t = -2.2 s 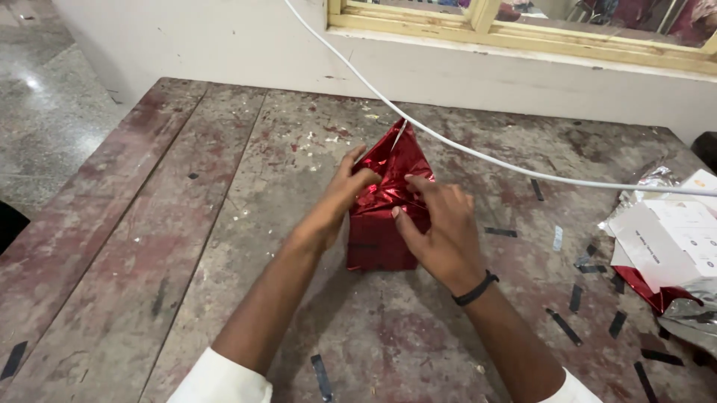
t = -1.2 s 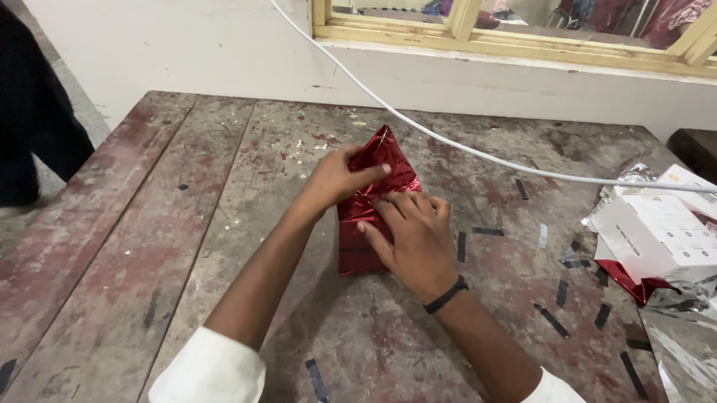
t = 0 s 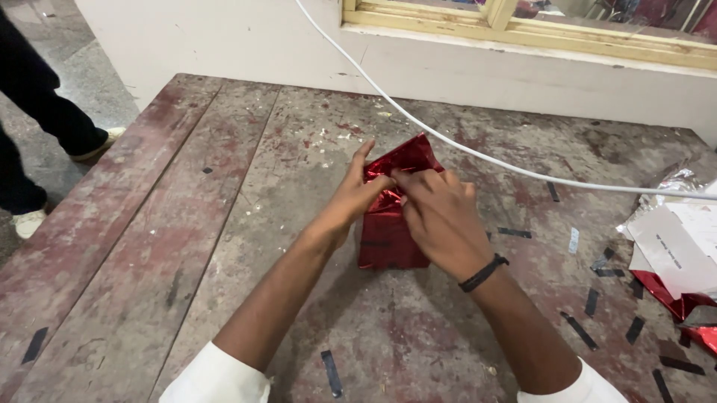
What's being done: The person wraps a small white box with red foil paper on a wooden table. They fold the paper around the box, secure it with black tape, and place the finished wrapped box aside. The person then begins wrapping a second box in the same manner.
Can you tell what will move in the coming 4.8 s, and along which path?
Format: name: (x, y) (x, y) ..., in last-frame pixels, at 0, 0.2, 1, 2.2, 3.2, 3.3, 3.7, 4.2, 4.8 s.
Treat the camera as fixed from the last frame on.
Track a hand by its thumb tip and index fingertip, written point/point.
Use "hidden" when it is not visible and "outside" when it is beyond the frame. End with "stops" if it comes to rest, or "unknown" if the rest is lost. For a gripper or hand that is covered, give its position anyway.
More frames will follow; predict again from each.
box wrapped in red foil: (394, 213) (395, 214) (397, 222) (404, 213) (403, 214) (406, 214) (411, 212) stops
left hand: (390, 181)/(369, 139) (388, 185)/(368, 137) (383, 193)/(389, 163) (396, 221)/(403, 201) (406, 221)/(397, 209) stops
right hand: (408, 201)/(401, 176) (425, 198)/(417, 171) (421, 212)/(408, 192) (414, 221)/(412, 212) (425, 242)/(406, 218) (431, 247)/(411, 224) (520, 227)/(511, 215) (520, 234)/(510, 224) (479, 246)/(483, 233)

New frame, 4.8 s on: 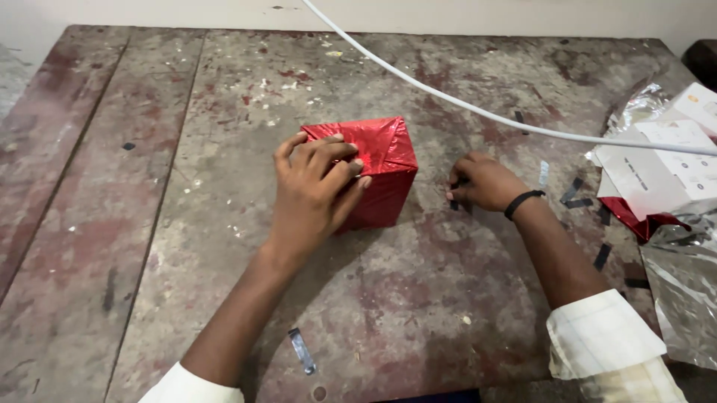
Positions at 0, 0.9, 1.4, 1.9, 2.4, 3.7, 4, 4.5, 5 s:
box wrapped in red foil: (367, 170) (365, 172) (355, 177) (357, 177) (360, 176) stops
black tape strip: (454, 197) (454, 198) (392, 166) (362, 172) (363, 189) (364, 182) stops
left hand: (367, 181)/(356, 170) (367, 182)/(353, 171) (364, 183)/(343, 138) (363, 184)/(342, 132) (361, 186)/(360, 151) (356, 195)/(363, 163) (366, 187)/(364, 165) stops
right hand: (450, 196)/(454, 180) (459, 181)/(466, 180) (420, 200)/(413, 170) (391, 232)/(380, 197) (386, 254)/(376, 210) (375, 199)/(372, 214) (375, 199)/(367, 207) (373, 193)/(370, 223) (367, 196)/(366, 228)

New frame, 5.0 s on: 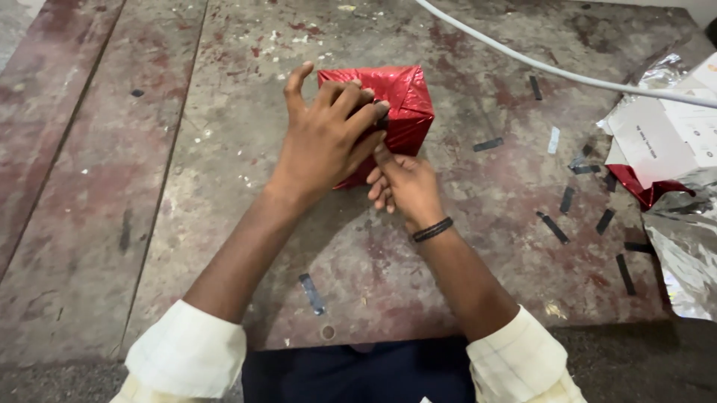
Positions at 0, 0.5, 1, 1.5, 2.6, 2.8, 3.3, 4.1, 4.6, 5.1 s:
box wrapped in red foil: (381, 119) (375, 114) (371, 118) (376, 111) (368, 69) (372, 32) outside outside stops
white product box: (663, 139) (663, 139) (663, 139) (663, 139) (663, 139) (663, 139) (663, 139) (674, 120) (666, 113) (446, 80)
left hand: (382, 132)/(381, 107) (374, 139)/(375, 107) (368, 144)/(368, 108) (377, 148)/(367, 92) (330, 93)/(315, 78) (320, 95)/(313, 78) (330, 94)/(335, 83) (337, 110)/(342, 103) (348, 108)/(350, 99) (375, 119)/(337, 50)
right hand: (381, 144)/(377, 178) (403, 185)/(433, 203) (431, 112)/(443, 68) (393, 168)/(403, 102) (403, 97)/(401, 100) (410, 55)/(401, 61) outside/(381, 12) (636, 125)/(703, 92) (650, 121)/(696, 103) (487, 77)/(460, 89)

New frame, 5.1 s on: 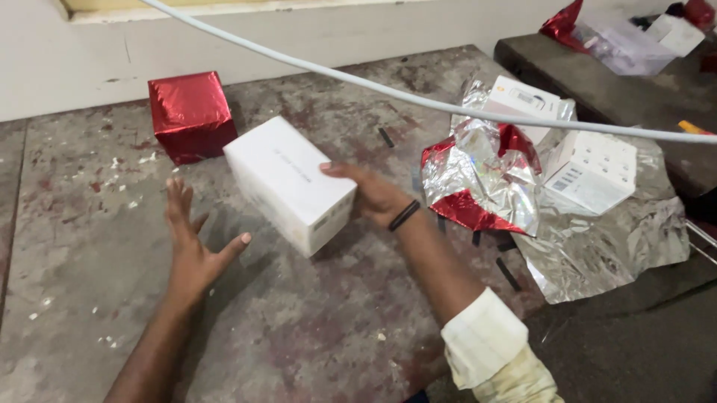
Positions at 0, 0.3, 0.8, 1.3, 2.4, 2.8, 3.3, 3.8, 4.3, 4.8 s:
white product box: (291, 182) (240, 228) (240, 226) (242, 226) (244, 224) (236, 238) (248, 229) (243, 237) (227, 200) (275, 190)
red and silver foil sheet: (482, 177) (482, 177) (491, 179) (482, 179) (473, 168) (356, 143) (298, 153) (300, 160) (279, 245) (264, 251)
left hand: (239, 235)/(170, 186) (199, 220)/(178, 187) (203, 217)/(164, 185) (208, 217)/(169, 184) (201, 215)/(185, 200) (180, 238)/(171, 217) (201, 219)/(205, 206) (193, 239)/(181, 181) (165, 204)/(165, 182) (200, 208)/(202, 184)
right hand: (329, 169)/(316, 177) (289, 203)/(270, 212) (421, 180)/(422, 171) (425, 165)/(433, 161) (423, 182)/(419, 177) (356, 215)/(349, 209) (339, 203)/(328, 187) (326, 229)/(314, 206) (293, 257)/(292, 266) (327, 188)/(309, 182)

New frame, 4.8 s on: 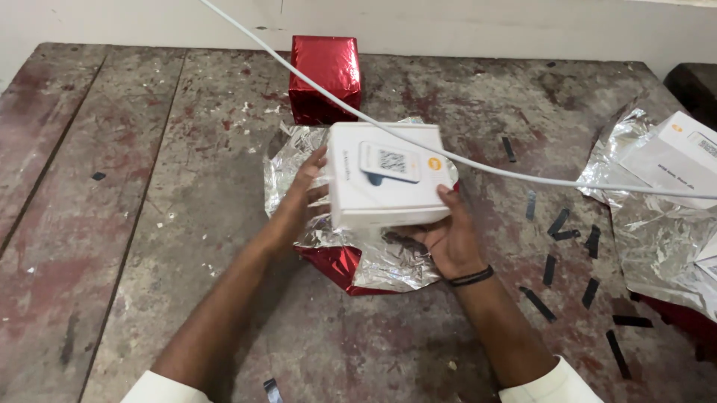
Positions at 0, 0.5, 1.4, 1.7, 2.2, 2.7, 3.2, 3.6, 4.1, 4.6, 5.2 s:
white product box: (388, 175) (390, 175) (391, 175) (387, 179) (387, 179) (387, 179) (373, 182) (356, 182) (355, 184) (354, 187) (350, 177)
red and silver foil sheet: (358, 229) (341, 208) (346, 207) (342, 210) (342, 212) (344, 198) (349, 213) (352, 216) (361, 221) (344, 232) (339, 225)
left hand: (317, 173)/(320, 149) (309, 263)/(331, 216) (298, 222)/(314, 205) (305, 246)/(310, 217) (291, 243)/(295, 196) (307, 198)/(306, 167) (380, 227)/(395, 172) (364, 229)/(376, 173) (364, 231)/(375, 176) (364, 187)/(362, 151) (383, 144)/(375, 104)
right hand: (444, 188)/(420, 175) (416, 219)/(403, 187) (404, 221)/(422, 176) (465, 182)/(463, 153) (438, 220)/(440, 193) (457, 203)/(451, 184) (422, 229)/(423, 212) (443, 199)/(460, 191) (429, 166)/(427, 162) (380, 192)/(386, 173) (379, 195)/(378, 184)

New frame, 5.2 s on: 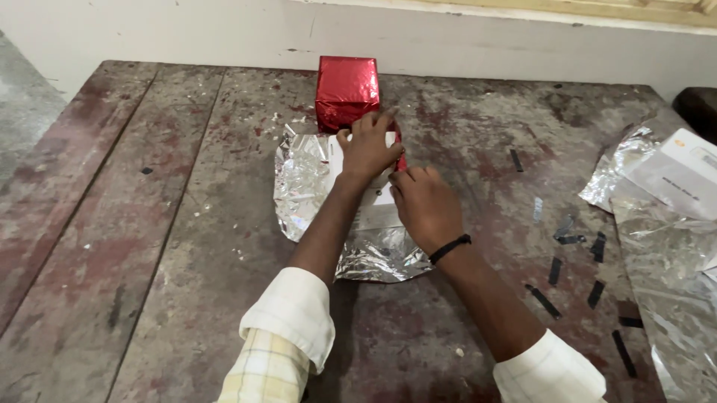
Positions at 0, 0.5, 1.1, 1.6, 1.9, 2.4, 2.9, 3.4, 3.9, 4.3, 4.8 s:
left hand: (400, 150)/(393, 114) (398, 150)/(400, 124) (408, 165)/(409, 154) (400, 161)/(397, 147) (400, 160)/(397, 146) (399, 159)/(396, 145) stops
right hand: (393, 191)/(393, 181) (386, 220)/(390, 186) (398, 212)/(398, 185) (400, 210)/(397, 182) (405, 205)/(398, 184) (397, 210)/(398, 192) (398, 208)/(397, 189) (402, 193)/(401, 182) (401, 189)/(401, 176) stops

